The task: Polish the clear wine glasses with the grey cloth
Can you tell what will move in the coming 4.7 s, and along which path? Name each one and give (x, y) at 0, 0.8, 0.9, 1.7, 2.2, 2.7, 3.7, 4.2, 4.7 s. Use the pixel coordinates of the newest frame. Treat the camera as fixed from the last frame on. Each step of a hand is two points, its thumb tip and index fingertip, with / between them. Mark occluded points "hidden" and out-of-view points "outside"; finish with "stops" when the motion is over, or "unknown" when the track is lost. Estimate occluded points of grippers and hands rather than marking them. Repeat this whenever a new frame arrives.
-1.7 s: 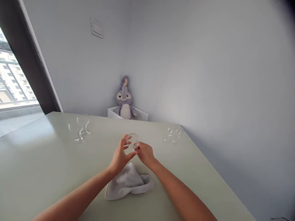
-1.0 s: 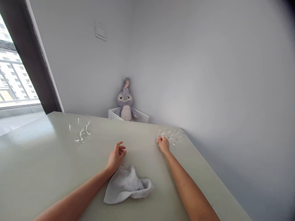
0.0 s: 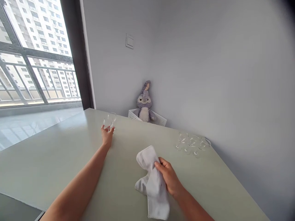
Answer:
grey cloth: (153, 181) (149, 155) (150, 155) (156, 163) (159, 173) (159, 172) (154, 146) (153, 155) (156, 148)
clear wine glass: (120, 133) (143, 148) (144, 148) (153, 156) (154, 164) (146, 175) (150, 153) (154, 150) (141, 146)
right hand: (155, 163)/(155, 168) (149, 155)/(147, 156) (149, 156)/(147, 156) (161, 155)/(155, 162) (160, 171)/(158, 177) (162, 182)/(158, 186) (159, 146)/(155, 149) (154, 151)/(149, 149) (154, 149)/(151, 149)

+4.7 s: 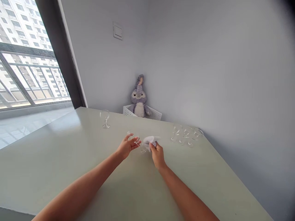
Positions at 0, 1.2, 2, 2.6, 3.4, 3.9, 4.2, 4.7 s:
grey cloth: (150, 142) (130, 162) (130, 162) (127, 161) (157, 142) (154, 144) (140, 154) (139, 155)
clear wine glass: (135, 142) (159, 138) (178, 140) stops
clear wine glass: (105, 119) (105, 119) (105, 119) (106, 121) (129, 136) (134, 140) (131, 142) (135, 144)
left hand: (137, 137)/(135, 135) (141, 147)/(137, 137) (118, 132)/(115, 128) (112, 120)/(105, 117) (131, 139)/(128, 130) (134, 143)/(134, 134) (134, 145)/(135, 136) (137, 147)/(142, 139)
right hand: (149, 143)/(146, 144) (156, 143)/(155, 143) (176, 146)/(177, 146) (119, 184)/(125, 172) (167, 138)/(162, 139) (160, 136)/(156, 135) (141, 151)/(138, 147) (143, 145)/(139, 147)

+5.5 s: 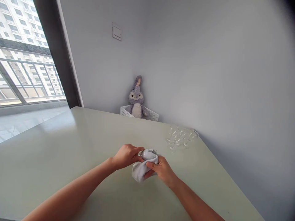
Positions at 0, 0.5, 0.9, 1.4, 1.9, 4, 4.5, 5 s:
grey cloth: (144, 165) (149, 168) (153, 160) (146, 148) (145, 145) hidden (150, 183) (150, 183)
clear wine glass: (142, 155) (146, 157) (141, 163) (139, 154) (140, 146) (148, 169) (141, 147) (185, 152)
left hand: (143, 159)/(144, 152) (145, 160)/(149, 152) (140, 161)/(140, 168) (134, 157)/(136, 154) (137, 147)/(137, 139) (148, 172)/(154, 164) (146, 152)/(142, 138) (147, 167)/(148, 150)
right hand: (147, 162)/(144, 164) (154, 158)/(150, 161) (155, 170)/(149, 174) (143, 169)/(138, 155) (152, 136)/(148, 139) unknown

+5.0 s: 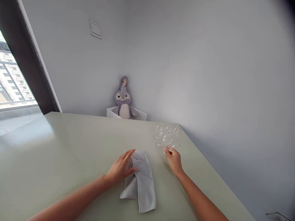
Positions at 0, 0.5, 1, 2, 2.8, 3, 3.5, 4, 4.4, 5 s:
grey cloth: (141, 181) (141, 181) (133, 171) (135, 176) (127, 182) (124, 187) (123, 188) (124, 189) (121, 180) (133, 152)
clear wine glass: (170, 147) (170, 141) stops
left hand: (136, 168)/(136, 150) (134, 169)/(136, 160) (123, 164)/(114, 168) (120, 155)/(122, 159) (119, 145)/(119, 148) (111, 162)/(113, 165) (98, 191)/(103, 195) (108, 189)/(114, 179) (128, 177)/(130, 160) (142, 160)/(142, 146)
right hand: (164, 149)/(165, 148) (168, 143)/(168, 145) (158, 163)/(156, 165) (156, 155)/(151, 156) (149, 152)/(148, 154) (147, 173)/(146, 175) (147, 196)/(139, 200) (140, 202)/(136, 199) (139, 183)/(136, 170) (139, 182)/(139, 160)

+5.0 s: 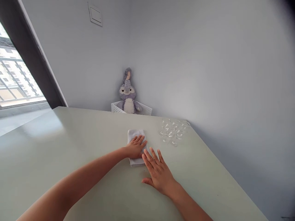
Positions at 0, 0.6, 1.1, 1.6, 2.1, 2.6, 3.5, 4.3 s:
grey cloth: (137, 147) (104, 127) (18, 151) (77, 188) (147, 167) (148, 138) (198, 173) (146, 182)
left hand: (147, 155)/(146, 142) (115, 127)/(110, 121) (45, 142)/(36, 137) (88, 194)/(95, 169) (150, 168)/(153, 165) (133, 181)/(141, 182) (133, 176)/(141, 180) (129, 161)/(135, 155)
right hand: (143, 179)/(143, 156) (148, 169)/(147, 154) (148, 169)/(155, 177) (147, 168)/(155, 178) (156, 159)/(155, 163) (141, 136)/(144, 131) (190, 168)/(189, 158) (164, 145)/(165, 143)

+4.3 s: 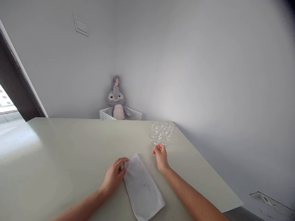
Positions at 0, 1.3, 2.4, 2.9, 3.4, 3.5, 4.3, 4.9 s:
clear wine glass: (154, 131) (153, 131) (107, 142) (63, 138) stops
clear wine glass: (156, 139) (99, 135) (68, 130) stops
clear wine glass: (164, 138) (164, 138) (164, 138) (164, 138) (164, 138) (165, 139) (139, 136) (73, 148)
left hand: (123, 168)/(129, 161) (103, 139)/(103, 138) (111, 147)/(110, 145) (74, 142)/(72, 141) (62, 143)/(57, 142) (62, 146)/(56, 146) (143, 144)/(141, 138) (82, 149)/(79, 148)
right hand: (155, 147)/(156, 145) (149, 133)/(151, 133) (132, 151)/(130, 148) (171, 155)/(171, 152) (167, 147)/(170, 143) (165, 145)/(166, 142) (158, 136)/(160, 133) (152, 139)/(153, 137)

